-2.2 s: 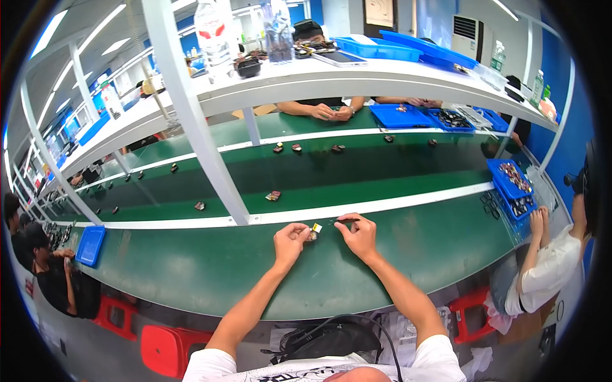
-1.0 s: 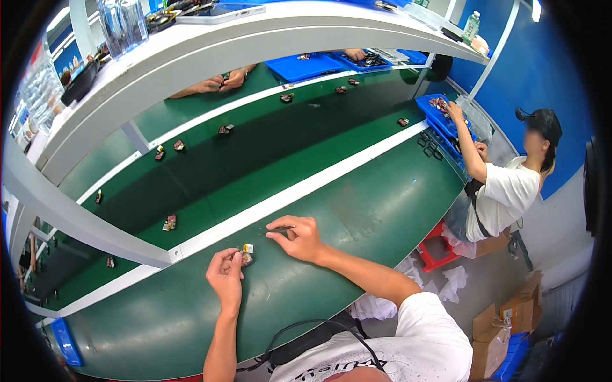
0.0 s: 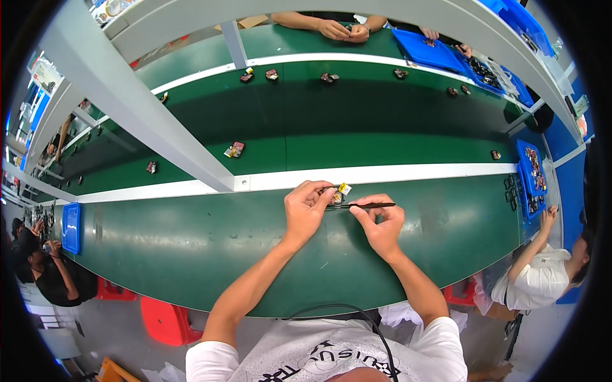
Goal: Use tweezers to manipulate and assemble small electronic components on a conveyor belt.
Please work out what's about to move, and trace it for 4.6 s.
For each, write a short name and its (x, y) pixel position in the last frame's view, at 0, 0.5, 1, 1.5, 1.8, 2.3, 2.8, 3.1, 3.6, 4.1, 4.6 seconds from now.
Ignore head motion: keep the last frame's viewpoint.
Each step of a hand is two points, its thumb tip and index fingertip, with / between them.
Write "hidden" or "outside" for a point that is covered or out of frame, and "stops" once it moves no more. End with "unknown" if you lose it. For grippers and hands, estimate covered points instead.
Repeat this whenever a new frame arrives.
black tweezers: (363, 205) (374, 204) (376, 199) (383, 197) (387, 197) (389, 196) (390, 196) (390, 196) (388, 204) stops
small black module with yellow battery: (338, 194) (349, 198) (351, 199) (354, 201) (359, 201) (361, 199) (363, 199) (363, 199) (365, 194) stops
left hand: (330, 190)/(330, 184) (341, 194)/(341, 188) (346, 195)/(348, 189) (349, 196)/(350, 189) (353, 196)/(355, 189) (354, 197)/(356, 188) (358, 198)/(360, 189) (357, 197)/(359, 190) (356, 190)/(360, 183) stops
right hand: (354, 208)/(360, 204) (362, 206)/(368, 201) (361, 203)/(366, 198) (367, 201)/(372, 196) (373, 203)/(377, 198) (374, 202)/(378, 196) (376, 201)/(380, 196) (376, 202)/(379, 197) stops

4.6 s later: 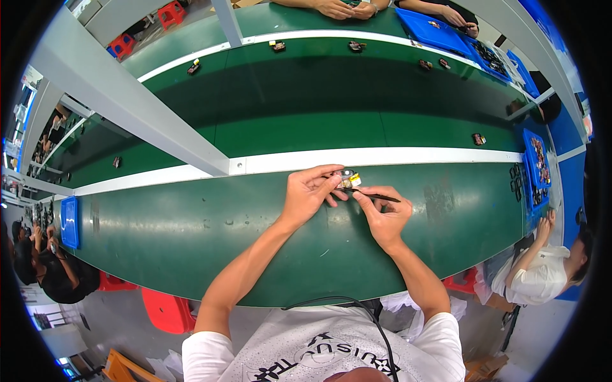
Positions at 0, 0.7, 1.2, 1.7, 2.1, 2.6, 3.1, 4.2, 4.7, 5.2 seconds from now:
black tweezers: (373, 196) (370, 199) (372, 197) (370, 196) (370, 200) (362, 200) (359, 193) (368, 171) (374, 139) (382, 147)
small black module with yellow battery: (348, 180) (347, 186) (348, 183) (346, 182) (347, 185) (346, 185) (339, 179) (277, 110) (250, 125) (250, 125)
left hand: (337, 177)/(343, 166) (338, 181)/(343, 174) (338, 178)/(343, 171) (335, 176)/(341, 170) (336, 178)/(343, 173) (341, 181)/(342, 173) (338, 177)/(335, 170) (277, 109)/(266, 97) (329, 139)/(332, 135) (314, 152)/(317, 150)
right hand: (358, 193)/(363, 189) (355, 196)/(360, 193) (357, 195)/(362, 192) (355, 196)/(361, 190) (354, 199)/(359, 196) (350, 196)/(354, 196) (348, 191)/(351, 189) (358, 173)/(363, 177) (355, 143)/(362, 138) (359, 151)/(363, 142)

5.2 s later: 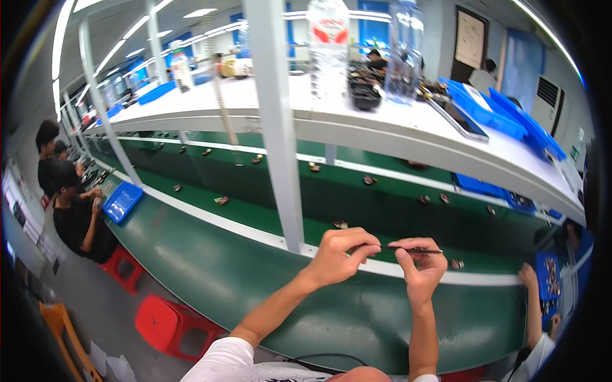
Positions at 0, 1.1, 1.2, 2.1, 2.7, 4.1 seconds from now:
black tweezers: (411, 249) (400, 269) (399, 269) (389, 279) (389, 288) (384, 281)
left hand: (374, 246)/(376, 245) (368, 255)/(369, 255) (367, 255)/(369, 255) (378, 277)/(383, 262) (378, 288)/(385, 279) (381, 276)/(382, 272)
right hand: (398, 250)/(402, 245) (390, 273)/(393, 260) (389, 274)/(392, 260) (382, 290)/(390, 272) (380, 302)/(390, 281) (380, 287)/(385, 283)

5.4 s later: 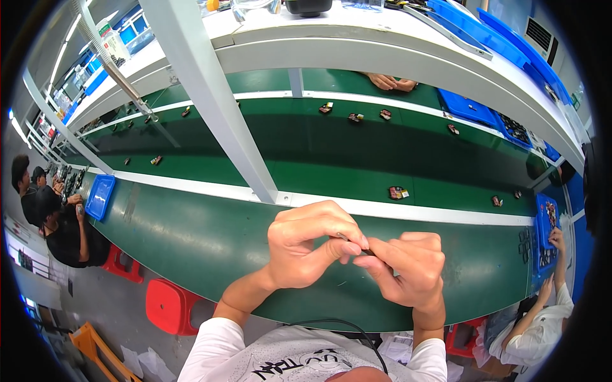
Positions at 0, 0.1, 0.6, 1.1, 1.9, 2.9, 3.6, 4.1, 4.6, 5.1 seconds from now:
black tweezers: (365, 251) (365, 252) (363, 249) (382, 237) (375, 243) (371, 240) (384, 228) (399, 240) (483, 233) (484, 242)
left hand: (361, 242)/(362, 239) (360, 242)/(361, 240) (353, 241)/(354, 238) (373, 233)/(372, 227) (368, 243)/(367, 240) (349, 227)/(352, 231) (324, 223)/(344, 207) (294, 215)/(274, 234) (302, 188)/(313, 192) (295, 159)/(311, 177)
right hand: (356, 259)/(364, 245) (356, 259)/(364, 245) (352, 257)/(360, 242) (372, 242)/(379, 234) (367, 247)/(377, 236) (364, 244)/(374, 232) (377, 239)/(393, 223) (383, 243)/(399, 227) (462, 236)/(480, 213) (465, 245)/(483, 227)

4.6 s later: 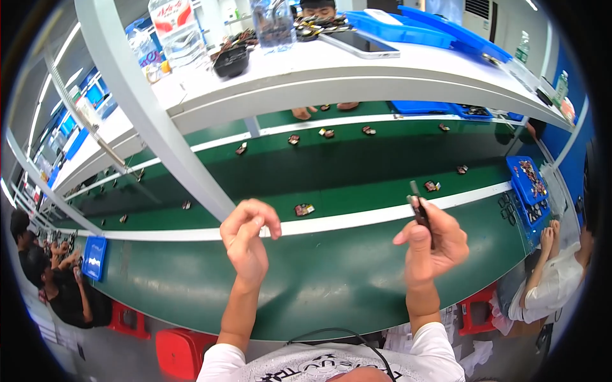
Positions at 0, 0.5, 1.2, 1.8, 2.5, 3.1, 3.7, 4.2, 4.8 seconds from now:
black tweezers: (422, 216) (427, 223) (403, 226) (367, 217) (367, 207) (356, 216) (357, 206) stops
small black module with yellow battery: (304, 209) (304, 209) (290, 211) (307, 196) (307, 200) (314, 202) (318, 202) (320, 203) (322, 206)
left hand: (258, 219)/(268, 220) (249, 197)/(266, 208) (282, 210)/(277, 210) (296, 194)/(298, 184) (294, 202)/(294, 188) (301, 204)/(301, 189) (308, 204)/(307, 190) (309, 204)/(310, 189) (308, 202)/(317, 193)
right hand: (402, 225)/(413, 200) (408, 232)/(421, 211) (387, 239)/(405, 207) (365, 220)/(365, 208) (356, 214)/(361, 197) (342, 219)/(347, 209) (343, 212)/(349, 201) stops

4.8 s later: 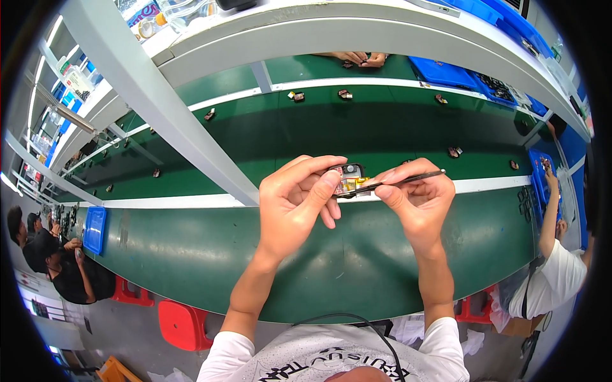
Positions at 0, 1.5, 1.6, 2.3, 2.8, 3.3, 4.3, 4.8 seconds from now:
black tweezers: (392, 182) (387, 190) (387, 193) (382, 201) (377, 204) (456, 173) (454, 178) (460, 165)
small black module with yellow battery: (351, 179) (344, 177) (344, 177) (345, 178) (344, 174) (296, 154) (282, 157) (282, 157)
small black module with yellow battery: (436, 165) (436, 165) (436, 165) (436, 165) (436, 165) (436, 165) (352, 168) (360, 145)
left hand: (333, 173)/(344, 161) (326, 171)/(336, 161) (326, 170)/(335, 160) (335, 173)/(342, 158) (338, 171)/(338, 158) (293, 151)/(286, 145) (345, 162)/(342, 161) (349, 142)/(355, 138)
right hand: (376, 187)/(385, 178) (367, 192)/(378, 183) (364, 194)/(376, 186) (364, 195)/(372, 197) (365, 194)/(362, 198) (434, 168)/(451, 159) (434, 176)/(454, 164) (456, 171)/(461, 154)

